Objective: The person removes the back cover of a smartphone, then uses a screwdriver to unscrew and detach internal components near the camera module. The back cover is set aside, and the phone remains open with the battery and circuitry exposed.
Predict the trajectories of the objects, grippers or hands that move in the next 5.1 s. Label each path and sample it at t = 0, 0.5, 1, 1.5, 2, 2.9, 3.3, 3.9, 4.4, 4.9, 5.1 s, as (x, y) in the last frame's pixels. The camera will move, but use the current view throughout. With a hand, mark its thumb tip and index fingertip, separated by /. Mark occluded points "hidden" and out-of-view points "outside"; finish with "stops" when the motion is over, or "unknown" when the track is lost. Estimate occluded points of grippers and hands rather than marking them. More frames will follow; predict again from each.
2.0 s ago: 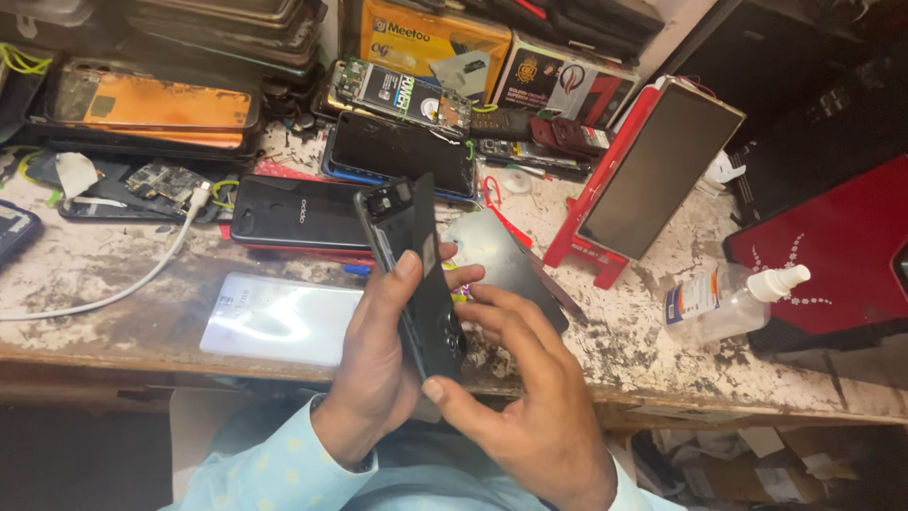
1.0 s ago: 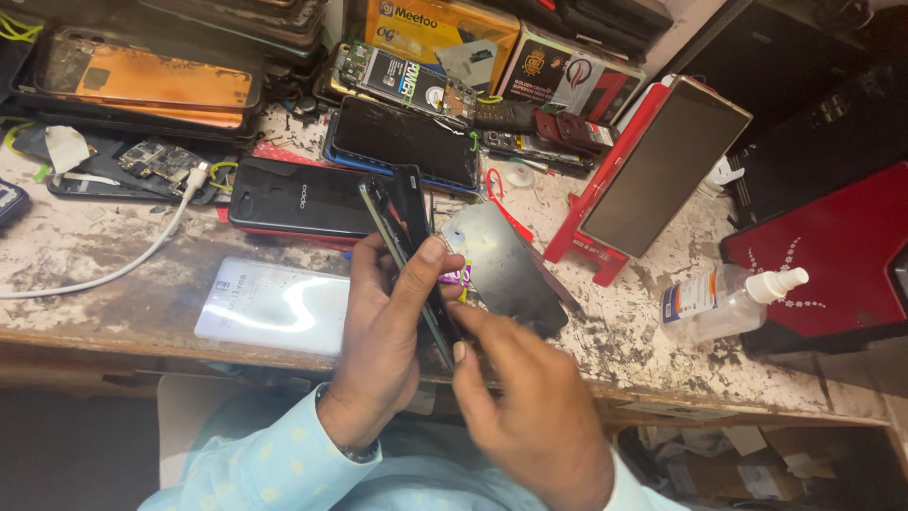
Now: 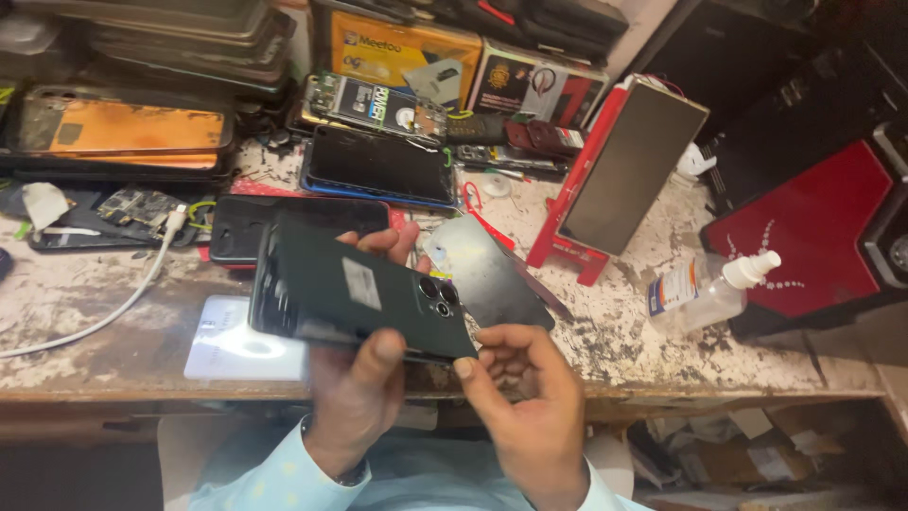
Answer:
dark green smartphone: (360, 295) (384, 392) (428, 407) (455, 430) (452, 451) (450, 438) (462, 440) (463, 449) (463, 456) stops
left hand: (386, 338)/(350, 228) (394, 446)/(412, 304) (425, 364)/(466, 342) (422, 395)/(485, 403) (429, 426)/(490, 419) (423, 434)/(488, 410) (428, 445)/(491, 419) (425, 457)/(491, 430) (423, 472)/(482, 431) (422, 462)/(490, 431) (420, 454)/(495, 431)
right hand: (461, 362)/(479, 333) (505, 361)/(499, 337) (527, 358)/(531, 344) (515, 378)/(521, 356) (506, 412)/(509, 401) (500, 430)/(510, 394) (508, 434)/(509, 411) (513, 440)/(509, 426) (515, 448)/(509, 434) (510, 444)/(508, 434) (498, 445)/(510, 416)

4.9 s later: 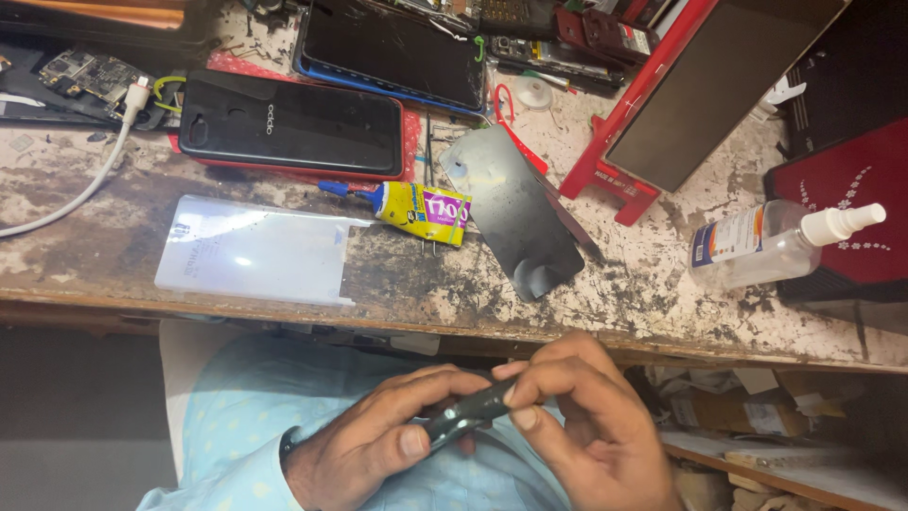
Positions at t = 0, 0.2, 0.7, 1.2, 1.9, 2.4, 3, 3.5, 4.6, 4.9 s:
dark green smartphone: (458, 417) (452, 420) (451, 427) (451, 440) (461, 430) (461, 423) (442, 428) (446, 430) (461, 440) (440, 428)
left hand: (411, 435)/(490, 394) (410, 427)/(496, 396) (416, 430)/(490, 403) (424, 445)/(487, 420) (446, 426)/(501, 412) (446, 416)/(498, 406) (433, 398)/(491, 394) (437, 408)/(493, 410) (445, 432)/(487, 415) (430, 391)/(489, 395)
right hand: (512, 412)/(512, 402) (498, 413)/(518, 386) (489, 432)/(505, 396) (484, 451)/(505, 417) (449, 450)/(503, 412) (445, 445)/(499, 406) (414, 442)/(476, 396) (419, 449)/(476, 401) (444, 453)/(496, 424) (455, 455)/(498, 393)

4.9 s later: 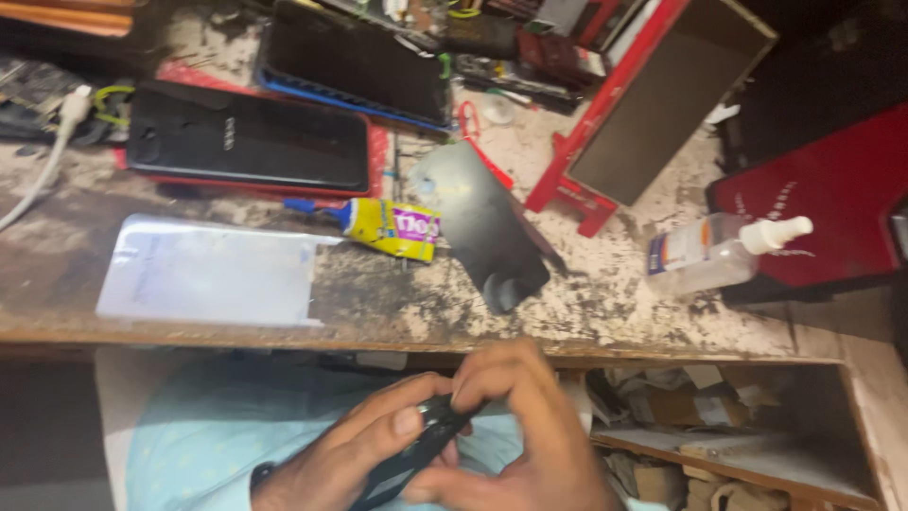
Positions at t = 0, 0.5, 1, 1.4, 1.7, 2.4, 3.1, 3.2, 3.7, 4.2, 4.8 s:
dark green smartphone: (416, 449) (392, 427) (384, 448) (388, 460) (388, 463) (389, 464) (391, 462) (389, 464) (391, 468) (390, 478) (389, 486)
thin metal pry blade: (548, 253) (540, 238) (546, 352) (491, 382) (476, 381) (478, 383) (487, 386) (481, 386) (473, 389) (467, 397) (462, 399)
left hand: (404, 412)/(463, 411) (366, 355)/(446, 394) (395, 356)/(453, 426) (415, 371)/(462, 448) (412, 377)/(458, 446) (414, 378)/(460, 450) (414, 376)/(460, 454) (414, 377)/(461, 456) (419, 382)/(462, 466) (419, 394)/(457, 475) (425, 405)/(456, 488)
right hand: (431, 476)/(473, 410) (548, 243)/(541, 214) (572, 357)/(577, 315) (504, 400)/(503, 372) (489, 389)/(487, 375) (490, 388)/(487, 373) (502, 388)/(495, 379) (500, 391)/(490, 381) (489, 389)/(483, 385) (495, 414)/(471, 394) (498, 420)/(468, 401)

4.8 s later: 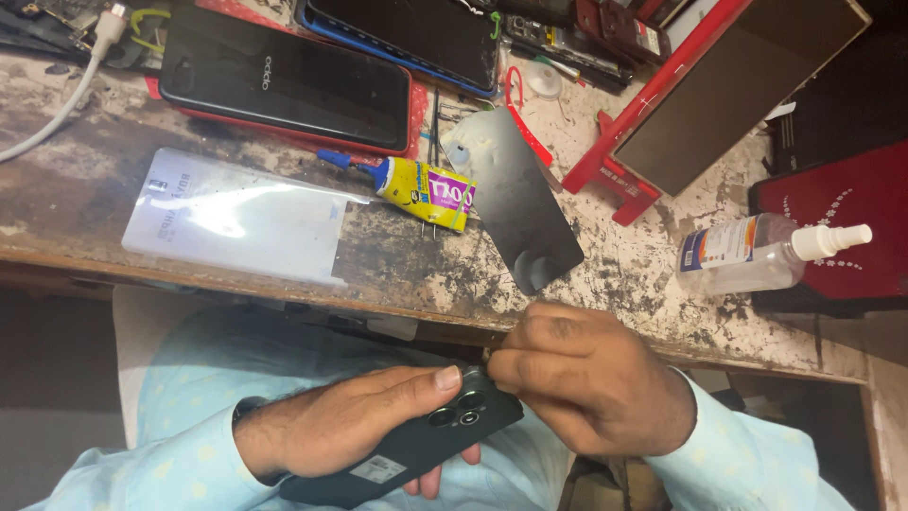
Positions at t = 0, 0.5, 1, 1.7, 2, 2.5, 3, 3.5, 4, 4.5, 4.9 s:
dark green smartphone: (403, 443) (399, 449) (394, 430) (403, 439) (404, 439) (405, 443) (400, 452) (396, 463) (399, 458) (400, 467) (407, 446)
thin metal pry blade: (487, 365) (486, 371) (520, 351) (520, 349) (511, 364) (494, 368) (484, 375) (481, 394) (496, 385) (503, 393) (566, 393)
left hand: (448, 367)/(469, 453) (448, 373)/(465, 467) (435, 344)/(469, 429) (443, 356)/(475, 432) (445, 355)/(474, 433) (450, 360)/(473, 449) (455, 376)/(465, 465) (457, 384)/(467, 469) (454, 368)/(466, 471) (464, 376)/(492, 441) (423, 349)/(455, 406)
right hand: (522, 390)/(495, 367) (524, 412)/(495, 390) (533, 357)/(521, 346) (534, 362)/(517, 332) (535, 369)/(521, 350) (518, 371)/(513, 364) (521, 395)/(494, 374) (546, 428)/(500, 402) (514, 398)/(504, 381) (517, 410)/(506, 399) (546, 428)/(540, 404)

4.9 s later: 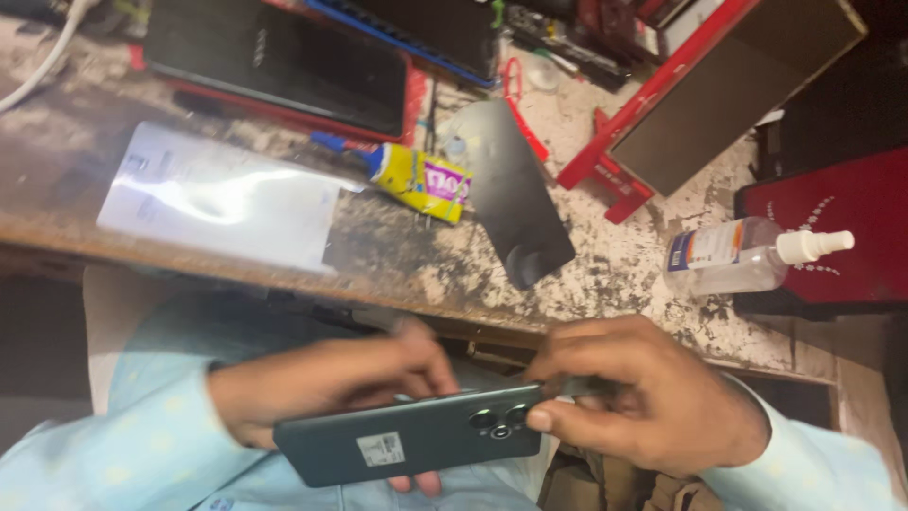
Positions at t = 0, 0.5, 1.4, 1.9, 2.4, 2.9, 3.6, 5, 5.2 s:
dark green smartphone: (409, 436) (413, 179) (415, 160) (426, 171) (429, 186) (433, 201) (415, 189) (399, 172) (401, 172)
thin metal pry blade: (565, 386) (516, 326) (511, 287) (497, 300) (488, 299) (487, 304) (487, 303) (587, 228) (612, 264)
left hand: (429, 341)/(455, 398) (429, 187)/(397, 116) (443, 168)/(393, 86) (457, 183)/(411, 78) (462, 204)/(420, 128) (467, 216)/(432, 131) (439, 197)/(416, 124) (397, 172)/(361, 88) (386, 173)/(358, 93)
right hand: (545, 420)/(538, 396) (517, 340)/(527, 302) (553, 299)/(556, 287) (536, 318)/(536, 297) (523, 325)/(524, 307) (533, 350)/(514, 315) (515, 315)/(517, 308) (613, 228)/(627, 205) (526, 300)/(564, 250)

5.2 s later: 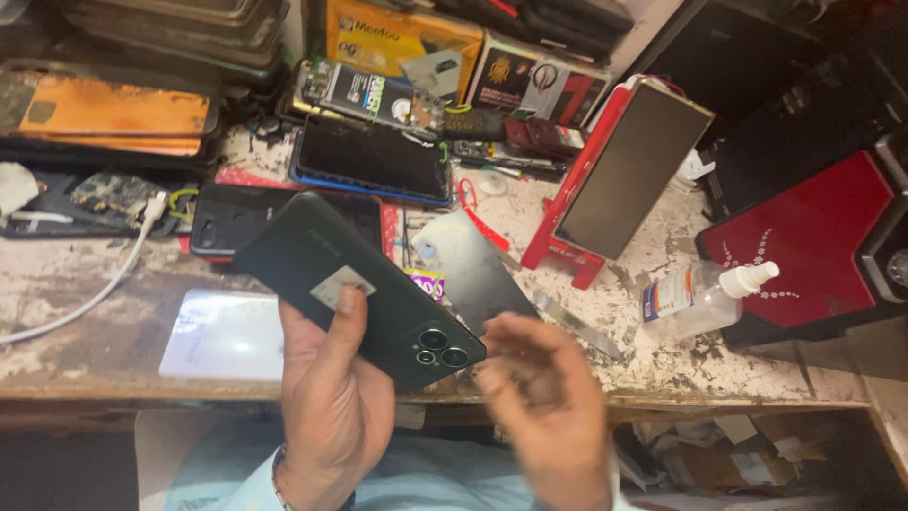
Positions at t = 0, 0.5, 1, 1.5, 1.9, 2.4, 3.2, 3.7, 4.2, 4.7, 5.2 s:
dark green smartphone: (360, 292) (442, 390) (462, 456) (466, 477) (465, 489) (452, 507) (440, 510) (429, 490) (430, 500) (432, 510) (426, 502)
left hand: (347, 297)/(322, 245) (280, 339)/(455, 357) (480, 449)/(506, 419) (487, 479)/(508, 443) (488, 478)/(504, 442) (488, 462)/(505, 421) (473, 452)/(501, 411) (422, 434)/(487, 406) (430, 446)/(495, 423) (438, 453)/(499, 428) (427, 444)/(491, 411)
right hand: (489, 371)/(509, 323) (547, 343)/(555, 296) (502, 382)/(500, 354) (528, 383)/(504, 380) (540, 387)/(511, 408) (545, 421)/(504, 424) (514, 428)/(491, 423) (507, 416)/(471, 393) (475, 398)/(473, 403) (462, 375)/(474, 414) (457, 395)/(468, 407)

